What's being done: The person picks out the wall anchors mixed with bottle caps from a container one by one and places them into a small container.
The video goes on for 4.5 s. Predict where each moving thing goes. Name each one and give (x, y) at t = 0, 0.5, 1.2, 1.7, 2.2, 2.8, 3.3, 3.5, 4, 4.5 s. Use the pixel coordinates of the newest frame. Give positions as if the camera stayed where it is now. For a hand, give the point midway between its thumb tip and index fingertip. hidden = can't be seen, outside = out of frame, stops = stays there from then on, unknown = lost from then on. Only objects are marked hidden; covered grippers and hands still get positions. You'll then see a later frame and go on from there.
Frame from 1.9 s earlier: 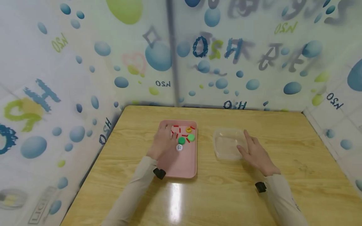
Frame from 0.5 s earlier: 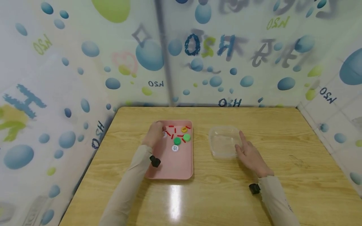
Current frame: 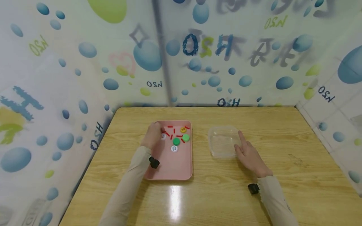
red wall anchor: (164, 131) (164, 131) (165, 131) (166, 131) (168, 126) (171, 127) (178, 126) (184, 125) (201, 129) (214, 134)
left hand: (160, 131) (163, 132) (162, 132) (162, 132) (164, 127) (166, 127) (173, 127) (179, 126) (196, 130) (209, 133)

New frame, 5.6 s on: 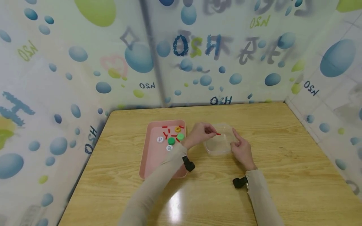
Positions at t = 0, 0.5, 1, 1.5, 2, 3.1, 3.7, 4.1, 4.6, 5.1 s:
red wall anchor: (165, 134) (165, 134) (165, 134) (165, 134) (165, 134) (165, 134) (165, 134) (167, 134) (167, 132) (171, 129)
left hand: (213, 134) (212, 132) (193, 124) (176, 123) (169, 126) (161, 130) (162, 133) (162, 133) (163, 132) (167, 129)

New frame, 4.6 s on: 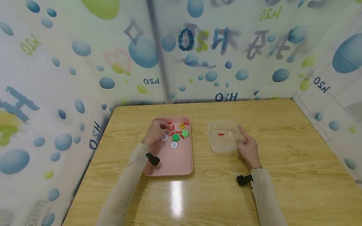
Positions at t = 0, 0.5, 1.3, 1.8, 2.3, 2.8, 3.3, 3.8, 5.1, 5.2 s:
red wall anchor: (171, 129) (176, 126) (191, 122) (202, 123) (211, 125) (217, 128) (224, 131) (229, 132) (227, 140) (227, 140)
left hand: (167, 129) (171, 126) (187, 122) (198, 123) (206, 125) (213, 128) (220, 130) (225, 132) (215, 129) (214, 128)

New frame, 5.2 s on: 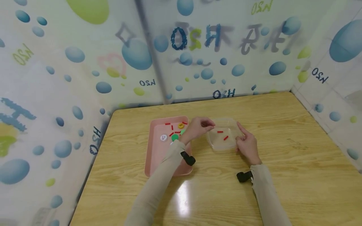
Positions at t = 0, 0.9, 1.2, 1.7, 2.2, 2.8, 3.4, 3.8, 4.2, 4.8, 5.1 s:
left hand: (211, 127) (200, 126) (197, 124) (192, 125) (187, 126) (182, 126) (175, 128) (173, 128) (170, 130) (168, 135) (167, 136)

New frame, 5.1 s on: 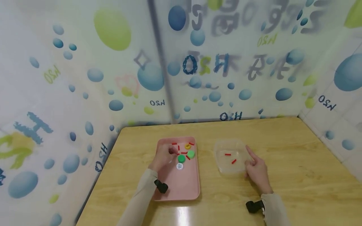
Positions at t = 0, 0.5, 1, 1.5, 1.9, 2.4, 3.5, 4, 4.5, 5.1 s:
red wall anchor: (178, 154) (177, 154) (176, 151) (178, 150) (182, 149) (188, 147) (203, 146) (212, 146) (220, 147) (228, 149)
left hand: (174, 154) (174, 154) (173, 151) (174, 149) (179, 149) (183, 147) (199, 146) (208, 146) (216, 147) (224, 148)

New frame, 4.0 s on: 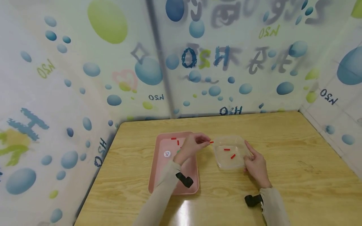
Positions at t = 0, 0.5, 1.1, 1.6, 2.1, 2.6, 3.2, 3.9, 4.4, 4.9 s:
red wall anchor: (211, 142) (219, 143) (228, 145) (234, 148) (234, 151) stops
left hand: (207, 142) (215, 143) (224, 144) (230, 147) (227, 146) (215, 141) (201, 139) (185, 138) (173, 134) (171, 134)

